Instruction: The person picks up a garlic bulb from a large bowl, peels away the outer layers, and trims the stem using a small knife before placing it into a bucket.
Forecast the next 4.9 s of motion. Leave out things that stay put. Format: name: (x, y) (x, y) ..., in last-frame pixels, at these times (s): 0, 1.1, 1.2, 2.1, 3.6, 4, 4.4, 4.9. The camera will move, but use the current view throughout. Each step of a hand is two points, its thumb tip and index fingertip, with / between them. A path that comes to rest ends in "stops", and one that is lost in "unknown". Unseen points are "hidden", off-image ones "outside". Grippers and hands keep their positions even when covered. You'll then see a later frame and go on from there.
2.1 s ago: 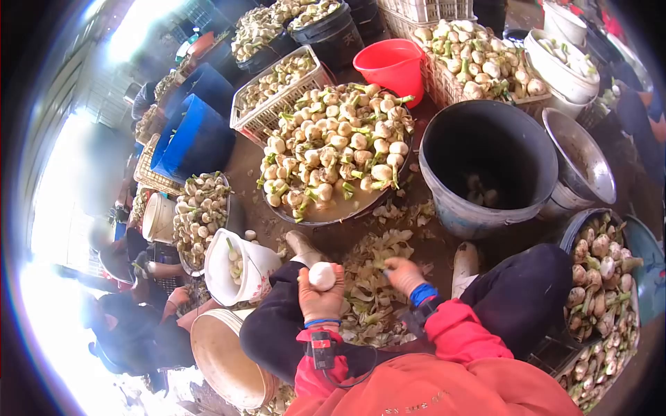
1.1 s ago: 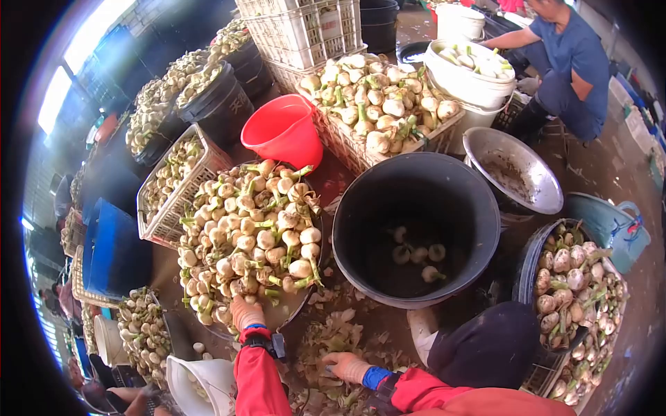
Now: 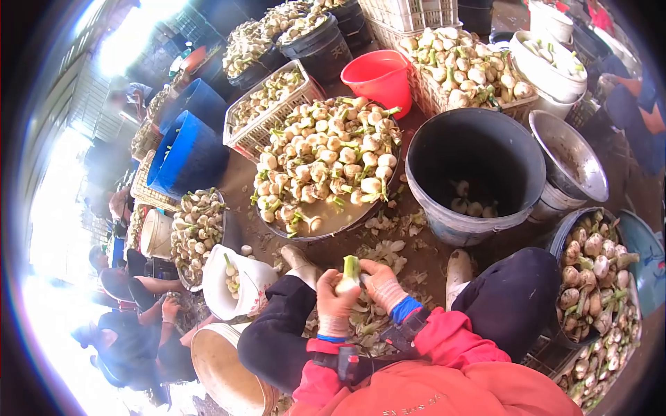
small knife: (362, 278) (348, 285) (347, 288) (345, 291) (362, 290) (363, 284) (362, 280) (362, 264)
garlic bulb with green stem: (348, 284) (335, 285) (329, 286) (329, 298) (196, 359) hidden hidden hidden
left hand: (354, 287)/(340, 274) (327, 280)/(333, 275) (311, 277)/(321, 277) (320, 289)/(321, 286) (219, 280)/(233, 255) (323, 222)/(312, 218) (317, 222)/(312, 214) (356, 273)/(339, 256)
right hand: (360, 277)/(353, 265) (344, 284)/(340, 278) (342, 287)/(338, 283) (344, 294)/(336, 274) (358, 291)/(357, 284) (359, 284)/(360, 278) (358, 280)/(359, 273) (364, 263)/(362, 251)

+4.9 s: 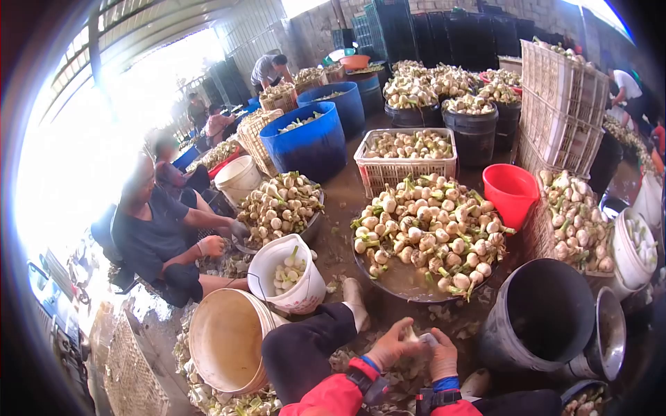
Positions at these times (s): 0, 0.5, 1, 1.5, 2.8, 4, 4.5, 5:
small knife: (427, 339) (420, 344) (413, 350) (417, 348) (412, 347) (442, 346) (389, 357) (388, 360)
garlic bulb with green stem: (412, 338) (403, 341) (392, 344) (400, 352) (395, 351) (385, 357) hidden hidden
left hand: (418, 344)/(410, 321) (408, 369)/(411, 345) (382, 344)/(386, 334) (387, 360)/(395, 340) (396, 353)/(393, 337) (376, 343)/(387, 343) (385, 346)/(388, 345) (384, 347)/(385, 345)
right hand: (429, 339)/(432, 330) (416, 356)/(415, 342) (415, 353)/(414, 340) (414, 349)/(417, 335) (408, 346)/(410, 338) (437, 343)/(436, 337) (395, 362)/(396, 344) (388, 364)/(392, 347)

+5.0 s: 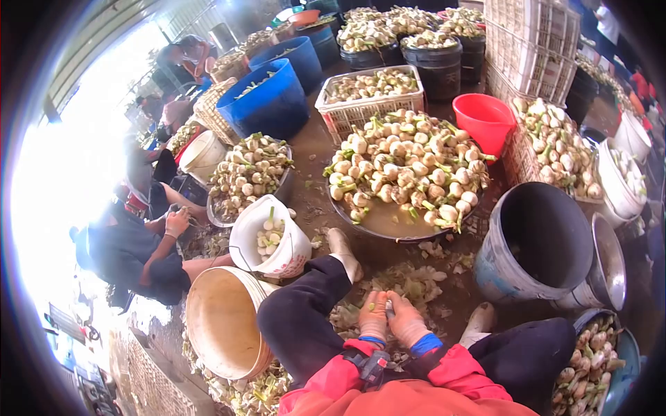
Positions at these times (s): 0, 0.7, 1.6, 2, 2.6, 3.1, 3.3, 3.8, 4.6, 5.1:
small knife: (389, 307) (399, 307) (412, 295) (418, 291) (407, 304) (415, 300) (412, 303) hidden hidden (417, 284)
garlic bulb with green stem: hidden (382, 306) (392, 308) (396, 303) (378, 297) (389, 297) (387, 287) (538, 217) hidden hidden
large garlic bulb with green stem: (448, 212) (448, 212) (448, 212) (448, 212) (448, 212) (448, 212) (448, 212) (442, 213) (431, 215) (405, 289)
left hand: (382, 294)/(382, 292) (364, 289)/(376, 288) (382, 291)/(392, 286) (387, 297)/(393, 299) (366, 288)/(383, 287) (373, 290)/(388, 286) (368, 281)/(389, 277) (490, 197)/(500, 199) (435, 220)/(426, 207) (408, 302)/(401, 276)
right hand: (389, 312)/(390, 293) (395, 307)/(398, 287) (415, 305)/(412, 292) (415, 291)/(414, 277) (411, 305)/(406, 293) (413, 303)/(414, 287) (412, 303)/(410, 292) (386, 304)/(385, 293) (408, 294)/(405, 284) (415, 280)/(415, 268)

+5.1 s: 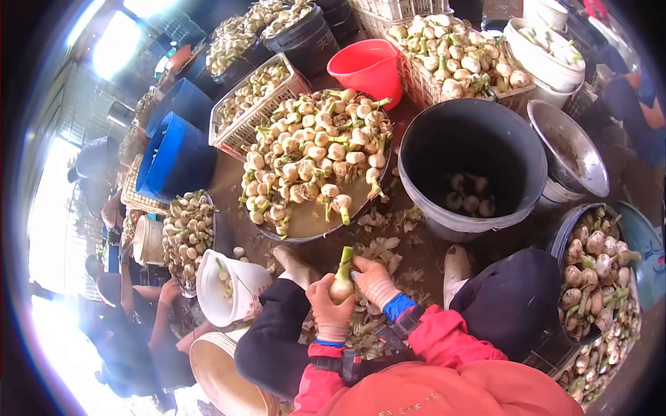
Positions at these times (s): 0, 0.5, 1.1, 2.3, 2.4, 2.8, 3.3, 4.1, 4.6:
small knife: (355, 275) (353, 281) (351, 279) (355, 282) (353, 281) (377, 271) (363, 271) (429, 251) hidden
large garlic bulb with green stem: (341, 288) (339, 296) (339, 298) (339, 290) (338, 292) (350, 265) (348, 284) (331, 289) (326, 272)
left hand: (353, 297)/(330, 278) (349, 304)/(327, 289) (332, 305)/(329, 286) (338, 302)/(331, 288) (356, 301)/(317, 284) (336, 283)/(343, 272) (336, 279)/(349, 274) (310, 290)/(317, 282) (300, 274)/(323, 266)
right hand: (349, 272)/(346, 259) (349, 285)/(342, 271) (349, 279)/(344, 269) (348, 283)/(348, 282) (348, 279)/(352, 282) (365, 279)/(359, 264) (362, 271)/(359, 265) (427, 256)/(429, 255) (370, 311)/(362, 299)

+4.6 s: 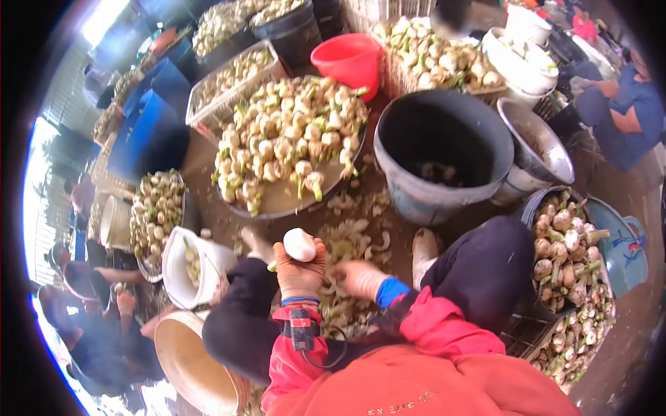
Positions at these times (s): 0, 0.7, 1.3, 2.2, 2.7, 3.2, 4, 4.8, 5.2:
small knife: hidden hidden (328, 236) (335, 246) (339, 253) (338, 253) (326, 264) (331, 264) (353, 250)
large garlic bulb with green stem: (299, 244) (434, 186) hidden hidden hidden hidden hidden hidden hidden
garlic bulb with green stem: (313, 181) (317, 182) (334, 234) (335, 268) (325, 263) (322, 257) (308, 268) (316, 263) (298, 263)
left hand: (274, 240)/(298, 234) (322, 189)/(312, 191) (328, 242)/(327, 235) (349, 272)/(325, 246) (339, 265)/(307, 243) (318, 258)/(314, 252) (306, 266)/(298, 259) (319, 270)/(309, 258) (279, 267)/(292, 252)
right hand: (343, 285)/(334, 274) (320, 273)/(316, 270) (325, 233)/(327, 220) (346, 260)/(339, 246) (335, 252)/(329, 244) (338, 253)/(331, 237) (332, 267)/(320, 246) (335, 264)/(324, 246) (351, 250)/(347, 235)

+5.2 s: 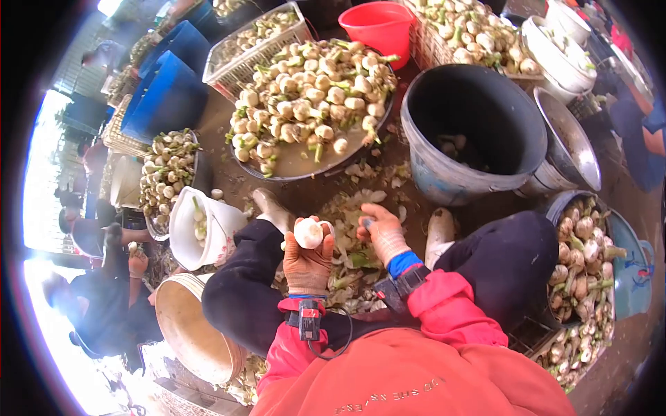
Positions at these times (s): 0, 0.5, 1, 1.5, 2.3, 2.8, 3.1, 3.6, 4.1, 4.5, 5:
small knife: (367, 223) (365, 214) (362, 204) (359, 193) (348, 219) (348, 224) (347, 221) (348, 223) (344, 220) (346, 217) (352, 214)
garlic bulb with green stem: (308, 233) (157, 317) hidden hidden hidden hidden hidden hidden hidden hidden hidden
small garlic bulb with thin stem: (369, 123) (369, 123) (372, 118) (352, 194) (338, 232) (339, 234) (326, 231) (329, 226) (337, 230) (327, 227) (333, 232)
left hand: (287, 236)/(302, 220) (145, 276)/(154, 230) (388, 143)/(379, 126) (334, 191)/(338, 193) (352, 243)/(332, 216) (349, 240)/(332, 215) (313, 234)/(321, 219) (310, 230)/(317, 214) (350, 238)/(323, 206) (308, 220)/(334, 225) (322, 237)/(334, 228)
right hand: (365, 223)/(363, 206) (357, 243)/(345, 230) (358, 224)/(351, 214) (360, 189)/(356, 181) (343, 221)/(338, 203) (344, 226)/(337, 212) (344, 223)/(338, 207) (348, 223)/(342, 204) (349, 227)/(339, 218) (349, 223)/(336, 205) (346, 214)/(343, 209)

